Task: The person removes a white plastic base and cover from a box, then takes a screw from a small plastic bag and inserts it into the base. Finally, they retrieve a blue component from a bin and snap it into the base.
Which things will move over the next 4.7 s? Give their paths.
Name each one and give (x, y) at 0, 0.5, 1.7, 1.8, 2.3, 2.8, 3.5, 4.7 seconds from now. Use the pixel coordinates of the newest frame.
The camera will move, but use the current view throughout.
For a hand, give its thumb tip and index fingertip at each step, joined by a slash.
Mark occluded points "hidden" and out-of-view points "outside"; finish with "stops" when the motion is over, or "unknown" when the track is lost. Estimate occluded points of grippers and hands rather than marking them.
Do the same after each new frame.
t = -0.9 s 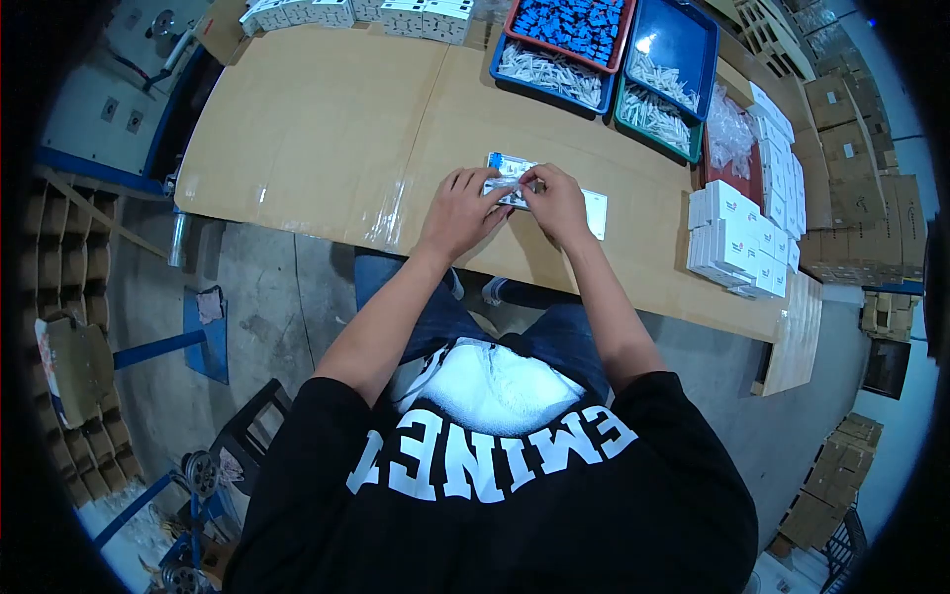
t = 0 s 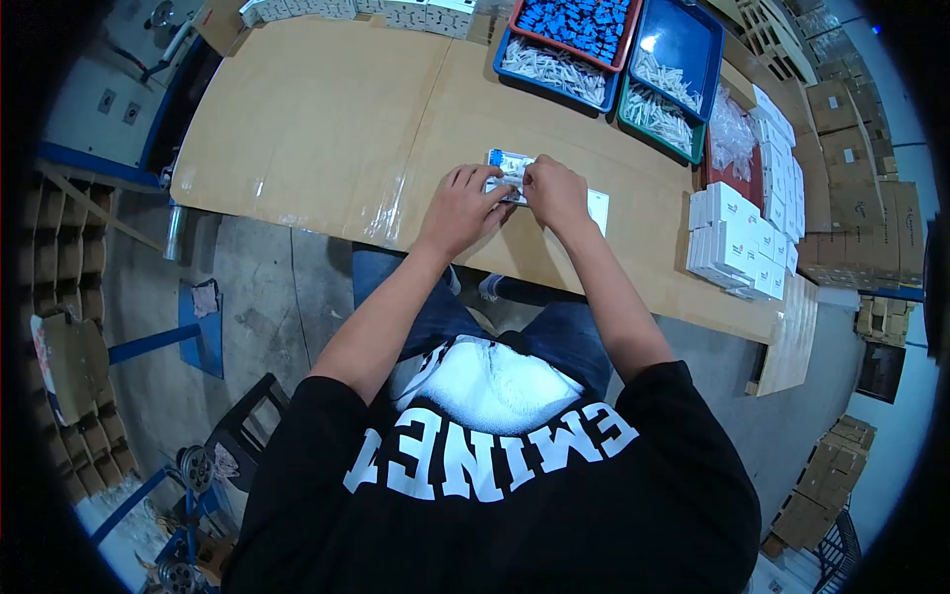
white plastic base with blue component: (509, 177) (515, 181) (524, 183) (525, 184) (533, 217) (519, 247) (517, 262) hidden
white square plastic cover: (595, 211) (595, 211) (589, 211) (589, 212) (647, 237) (607, 237) (560, 267) (533, 265)
left hand: (504, 206)/(508, 187) (509, 209)/(512, 186) (520, 221)/(505, 148) (520, 219)/(508, 148) (540, 235)/(528, 185) (491, 223)/(540, 214) (504, 223)/(552, 238) (503, 225)/(542, 237)
right hand: (532, 183)/(531, 184) (535, 188)/(534, 185) (583, 224)/(611, 224) (585, 225)/(612, 218) (661, 230)/(660, 222) (641, 230)/(619, 198) (537, 284)/(555, 237) unknown

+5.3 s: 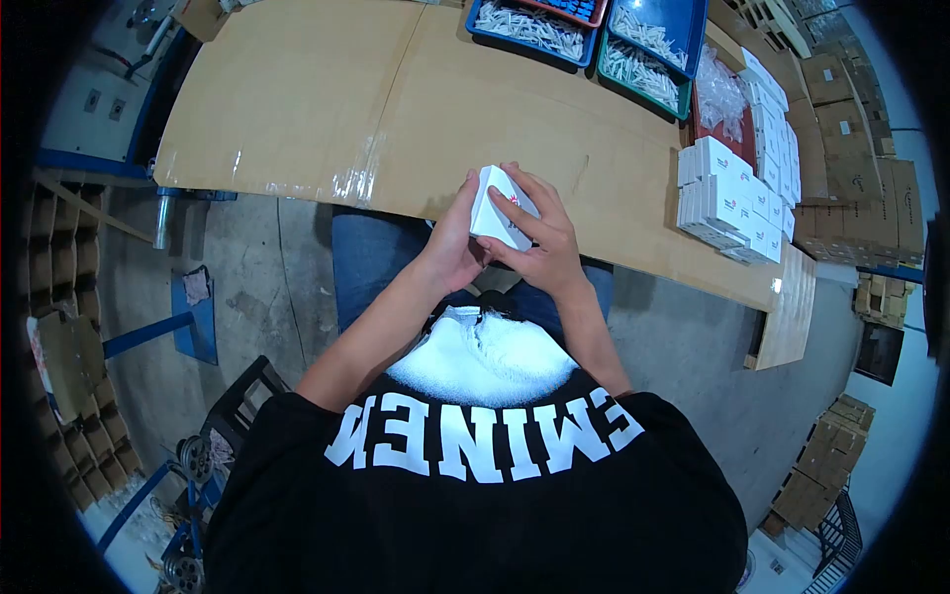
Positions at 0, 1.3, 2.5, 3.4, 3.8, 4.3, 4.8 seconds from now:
white plastic base with blue component: hidden hidden (520, 207) (526, 205) (526, 184) (526, 161) (523, 141)
white square plastic cover: (502, 208) (499, 212) (524, 194) (528, 195) (510, 204) (539, 159) (535, 137)
left hand: (473, 173)/(515, 176) (472, 180)/(510, 183) (503, 213)/(507, 175) (507, 211)/(512, 182) (493, 188)/(497, 182) (484, 177)/(499, 160) (393, 168)/(398, 137)
right hand: (484, 242)/(489, 193) (485, 247)/(481, 199) (521, 225)/(528, 188) (528, 220)/(532, 192) (532, 190)/(538, 173) (518, 179)/(530, 150) (518, 153)/(535, 119)

